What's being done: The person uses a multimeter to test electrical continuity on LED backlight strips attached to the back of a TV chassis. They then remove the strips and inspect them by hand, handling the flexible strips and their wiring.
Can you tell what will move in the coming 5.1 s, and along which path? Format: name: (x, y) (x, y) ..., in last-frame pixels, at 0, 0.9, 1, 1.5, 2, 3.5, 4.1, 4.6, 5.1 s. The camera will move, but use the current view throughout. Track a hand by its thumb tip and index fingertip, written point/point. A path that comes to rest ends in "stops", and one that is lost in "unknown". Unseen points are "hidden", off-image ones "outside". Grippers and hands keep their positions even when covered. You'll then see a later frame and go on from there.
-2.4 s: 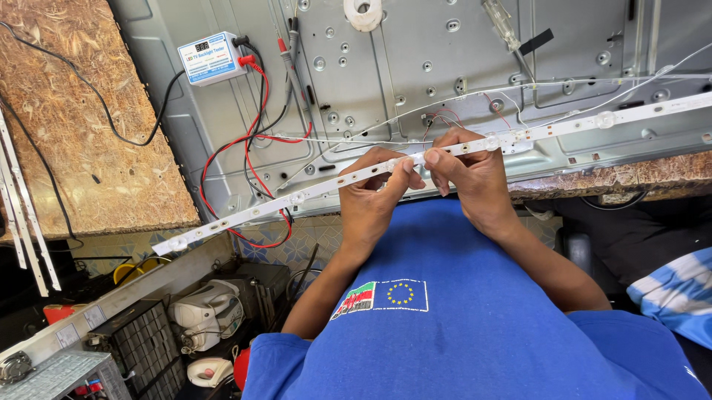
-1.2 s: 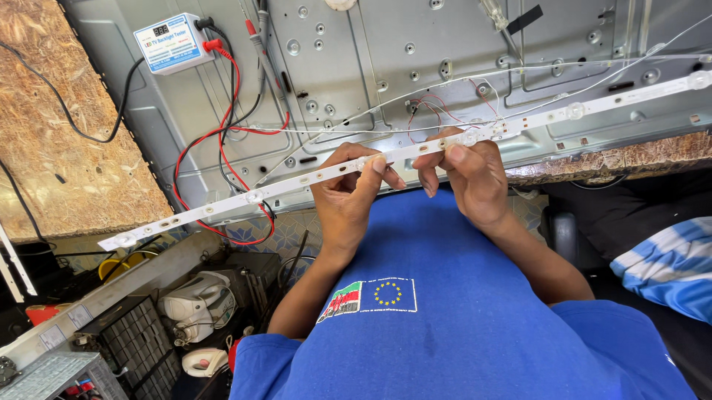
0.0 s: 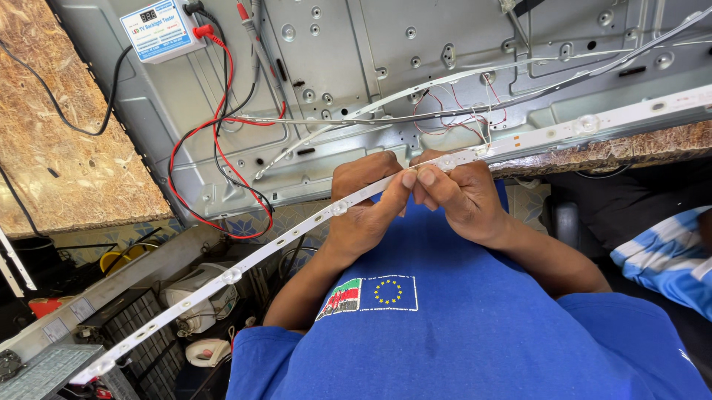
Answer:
white LED backlight strip: (467, 156) (448, 172) (444, 174) (434, 176) (430, 176) (436, 182) (435, 189) (397, 205) (381, 190)
second white LED backlight strip: (473, 110) (487, 121) (484, 121) (476, 126) (472, 128) (463, 142) (464, 140) (452, 156) (450, 149)
third white LED backlight strip: (456, 76) (462, 82) (459, 84) (457, 87) (451, 86) (456, 88) (462, 91) (448, 119) (446, 106)
left hand: (414, 169)/(403, 203) (430, 190)/(412, 210) (434, 186)/(416, 211) (429, 176)/(420, 205) (422, 173)/(412, 197) (426, 187)/(413, 210) (424, 194)/(413, 213) (438, 205)/(425, 221) (428, 183)/(422, 195)
right hand: (424, 171)/(417, 206) (457, 156)/(446, 192) (453, 159)/(445, 195) (443, 162)/(432, 195) (442, 161)/(432, 192) (502, 173)/(451, 197) (560, 181)/(493, 195) (493, 195)/(441, 216) (461, 184)/(427, 209)

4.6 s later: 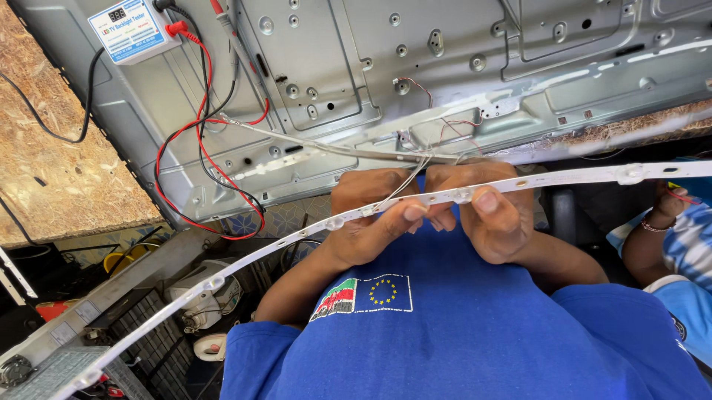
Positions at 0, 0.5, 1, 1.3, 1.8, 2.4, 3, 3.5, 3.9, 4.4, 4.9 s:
white LED backlight strip: (380, 207) (363, 192) (359, 190) (348, 187) (333, 199) (319, 231) (317, 231) (315, 223) (316, 216) (339, 202) (369, 224)
second white LED backlight strip: (428, 158) (426, 151) (426, 149) (419, 152) (417, 164) (417, 180) (416, 180) (420, 180) (424, 175) (432, 157) (416, 162)
third white LED backlight strip: (428, 114) (426, 100) (426, 97) (428, 99) (435, 114) (434, 130) (432, 132) (437, 127) (443, 121) (437, 103) (419, 122)
left hand: (422, 206)/(410, 221) (411, 182)/(407, 195) (407, 178)/(402, 185) (395, 180)/(394, 192) (414, 213)/(414, 218) (433, 232)/(428, 236) (428, 231)/(424, 236) (428, 223)/(420, 232) (427, 212)/(418, 224) (353, 204)/(418, 201) (410, 234)/(442, 219)
right hand: (478, 193)/(427, 215) (445, 183)/(412, 208) (439, 176)/(401, 199) (454, 187)/(413, 204) (493, 203)/(452, 223) (479, 224)/(437, 245) (478, 225)/(430, 243) (461, 234)/(430, 237) (504, 223)/(456, 221) (514, 228)/(492, 206) (537, 226)/(526, 221)

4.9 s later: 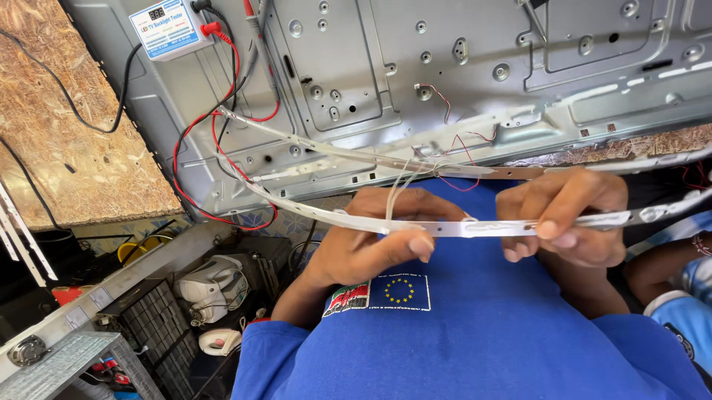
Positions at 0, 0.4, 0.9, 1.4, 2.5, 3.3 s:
white LED backlight strip: (389, 227) (443, 201) (456, 182) (458, 188) (486, 184) (483, 191)
second white LED backlight strip: (439, 169) (448, 155) (443, 148) (437, 152) (454, 143) (454, 146)
third white LED backlight strip: (445, 131) (447, 129) (435, 117) (426, 122) (433, 126) (433, 128)
left hand: (431, 239)/(461, 226) (430, 249)/(417, 244) (376, 200)/(403, 168) (362, 201)/(388, 167) (320, 212)/(344, 172) (322, 212)/(350, 185)
right hand: (557, 239)/(545, 233) (611, 200)/(603, 202) (611, 187)/(604, 188) (605, 183)/(597, 186) (609, 177)/(612, 193) (614, 171)/(608, 201)

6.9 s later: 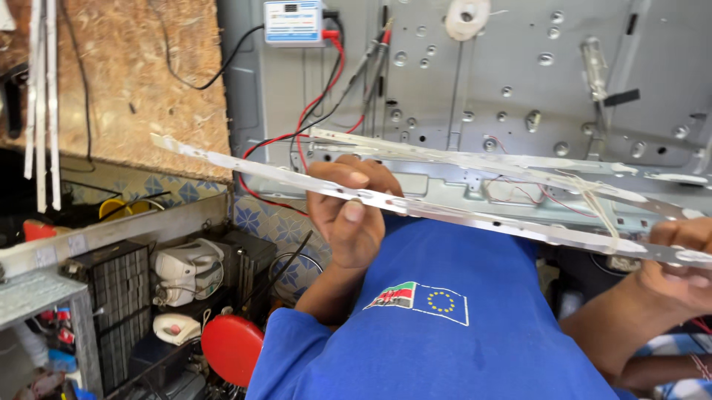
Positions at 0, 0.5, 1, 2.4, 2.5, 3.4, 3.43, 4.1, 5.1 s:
white LED backlight strip: (606, 244) (571, 238) (564, 238) (509, 194) (512, 190) (489, 179) (487, 177) (495, 167) (504, 169)
second white LED backlight strip: (573, 183) (575, 180) (571, 180) (582, 193) (589, 190) (576, 194) (576, 193) (581, 189) (587, 191)
third white LED backlight strip: (545, 162) (581, 157) (576, 160) (620, 152) (631, 148) (633, 150) (633, 151) (646, 144) (666, 153)
left hand: (358, 202)/(362, 183) (428, 202)/(425, 182) (437, 203)/(424, 179) (456, 173)/(462, 172) (459, 168)/(463, 169) (420, 156)/(426, 153) (420, 154)/(425, 152) (418, 134)/(421, 135) (412, 131)/(417, 133)
right hand: (680, 275)/(699, 276) outside outside/(705, 279) (649, 273)/(677, 243) (648, 273)/(680, 242) (619, 264)/(651, 214) (625, 267)/(651, 216) (643, 278)/(652, 235) (678, 280)/(658, 236)

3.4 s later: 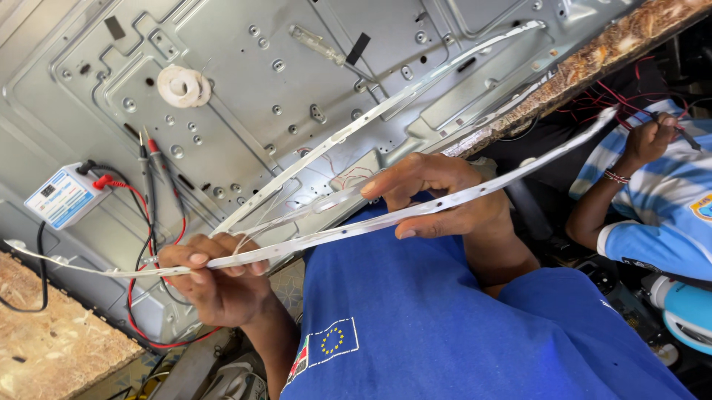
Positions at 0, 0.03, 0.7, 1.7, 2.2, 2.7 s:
white LED backlight strip: (245, 258) (241, 258) (244, 242) (249, 240) stops
second white LED backlight strip: (328, 201) (327, 201) (338, 186) (345, 183) (349, 178) (352, 180)
third white LED backlight strip: (334, 139) (334, 140) (348, 119) (369, 111) (379, 107) (385, 106)
left hand: (196, 272)/(201, 264) (194, 271)/(199, 264) (187, 251)/(191, 248) (184, 250)/(190, 246) (183, 247)/(190, 244) (175, 250)/(186, 246)
right hand: (393, 231)/(368, 189) (397, 232)/(372, 188) (421, 224)/(394, 193) (425, 219)/(389, 197) (425, 215)/(390, 198) (421, 217)/(390, 203)

